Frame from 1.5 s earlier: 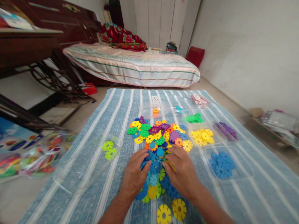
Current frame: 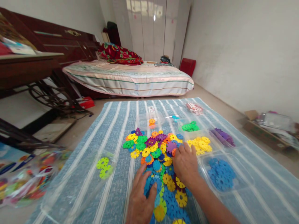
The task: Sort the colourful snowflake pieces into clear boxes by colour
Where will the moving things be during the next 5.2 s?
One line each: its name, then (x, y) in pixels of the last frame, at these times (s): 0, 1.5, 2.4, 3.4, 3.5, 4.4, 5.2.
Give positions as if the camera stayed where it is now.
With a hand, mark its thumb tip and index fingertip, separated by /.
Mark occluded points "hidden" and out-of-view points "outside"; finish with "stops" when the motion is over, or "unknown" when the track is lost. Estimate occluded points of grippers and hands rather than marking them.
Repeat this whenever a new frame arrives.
pile of mixed snowflake pieces: (158, 167) (160, 158) (158, 164) (158, 175) stops
left hand: (152, 183)/(151, 173) (143, 139)/(138, 135) (149, 158)/(147, 151) (155, 171)/(159, 163) (155, 173)/(160, 164) (151, 168)/(151, 158) (162, 175)/(161, 166)
right hand: (176, 154)/(175, 154) (174, 154)/(171, 148) (156, 158)/(159, 155) (181, 147)/(179, 146) (170, 152)/(167, 153) (166, 156)/(174, 164) (174, 164)/(178, 172)

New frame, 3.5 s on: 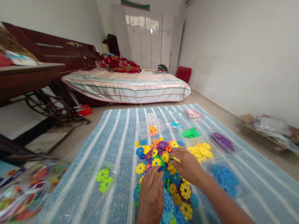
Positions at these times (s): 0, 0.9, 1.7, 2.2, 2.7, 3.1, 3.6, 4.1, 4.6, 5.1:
dark blue snowflake piece: hidden hidden hidden (130, 185) (91, 206) (94, 205) (98, 202) stops
orange snowflake piece: hidden hidden hidden (159, 178) (159, 178) (157, 178) (158, 184) (163, 162) (148, 132) (148, 132)
left hand: (159, 183)/(164, 173) (154, 178)/(155, 166) (167, 185)/(166, 176) (130, 185)/(131, 185) (93, 196)/(92, 200) (99, 212)/(98, 209) (109, 202)/(104, 193) (146, 172)/(146, 168) (146, 161)/(146, 155) (141, 144)/(140, 143)
right hand: (173, 160)/(171, 161) (170, 165)/(178, 173) (178, 172)/(183, 182) (173, 180)/(172, 188) (177, 179)/(176, 187) (160, 177)/(159, 178) (165, 180)/(162, 184) (164, 158)/(167, 164) (153, 151)/(152, 152) (159, 159)/(161, 161)

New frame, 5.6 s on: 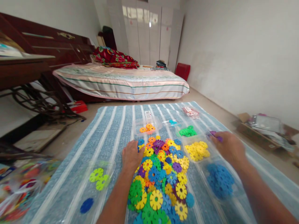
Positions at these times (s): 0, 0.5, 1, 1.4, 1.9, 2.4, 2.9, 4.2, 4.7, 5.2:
purple snowflake piece: (158, 145) (154, 150) (174, 136) hidden hidden hidden hidden hidden hidden hidden
purple snowflake piece: hidden hidden (158, 147) (158, 147) (154, 148) (155, 148) (171, 141) hidden hidden hidden
dark blue snowflake piece: hidden (141, 159) (143, 162) (144, 166) (140, 171) (139, 170) (139, 172) hidden hidden hidden
orange snowflake piece: hidden hidden hidden hidden hidden hidden (168, 149) (174, 149) (227, 137) (227, 137)
left hand: (142, 147)/(139, 143) (143, 158)/(143, 150) (145, 164)/(144, 157) (146, 166)/(146, 159) (144, 168)/(145, 162) (144, 167)/(144, 163) (144, 168)/(144, 164) (139, 185)/(135, 176) (143, 186)/(139, 177) (143, 188)/(141, 179)
right hand: (210, 137)/(212, 136) (154, 153)/(155, 147) (182, 140)/(175, 138) (205, 135)/(202, 134) (157, 156)/(156, 154) (154, 154)/(157, 148) (178, 143)/(177, 146) (177, 146)/(178, 150) (194, 143)/(192, 144) (165, 163)/(166, 164)

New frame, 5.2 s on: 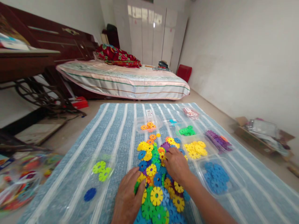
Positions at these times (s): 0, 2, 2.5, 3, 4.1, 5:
orange snowflake piece: (224, 139) (224, 139) hidden hidden (155, 118) (149, 127)
right hand: (165, 159)/(165, 160) (169, 118)/(170, 121) (222, 134)/(221, 135) (214, 136)/(218, 135) (164, 113)/(165, 112) (167, 171)/(167, 171)

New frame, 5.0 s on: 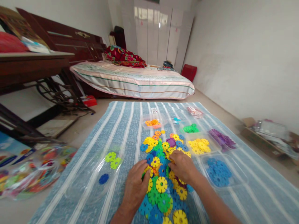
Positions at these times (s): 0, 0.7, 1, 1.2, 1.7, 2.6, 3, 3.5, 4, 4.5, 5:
right hand: (170, 163)/(170, 163) (175, 138)/(173, 141) (176, 141)/(173, 139) (167, 164)/(164, 162) (168, 165)/(169, 163) (178, 116)/(177, 116) (163, 163)/(164, 162) (171, 133)/(171, 135) (155, 161)/(160, 161) (166, 156)/(169, 160) (180, 176)/(177, 174)

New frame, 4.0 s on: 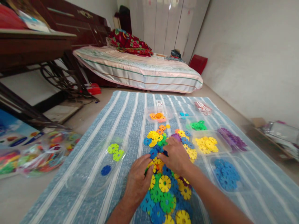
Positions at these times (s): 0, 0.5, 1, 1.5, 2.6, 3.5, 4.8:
pile of mixed snowflake pieces: (167, 170) (167, 170) (167, 170) (170, 170) (170, 168) (171, 161) (168, 161)
left hand: (151, 166)/(153, 161) (152, 165)/(153, 161) (153, 165)/(155, 160) (157, 168)/(157, 161) (165, 205)/(161, 177) (171, 169)/(169, 149) (152, 161)/(151, 153)
right hand: (159, 156)/(164, 156) (172, 152)/(174, 157) (186, 175)/(183, 173) (170, 192)/(168, 180) (184, 222)/(183, 208) (189, 169)/(184, 170) (178, 162)/(176, 161)

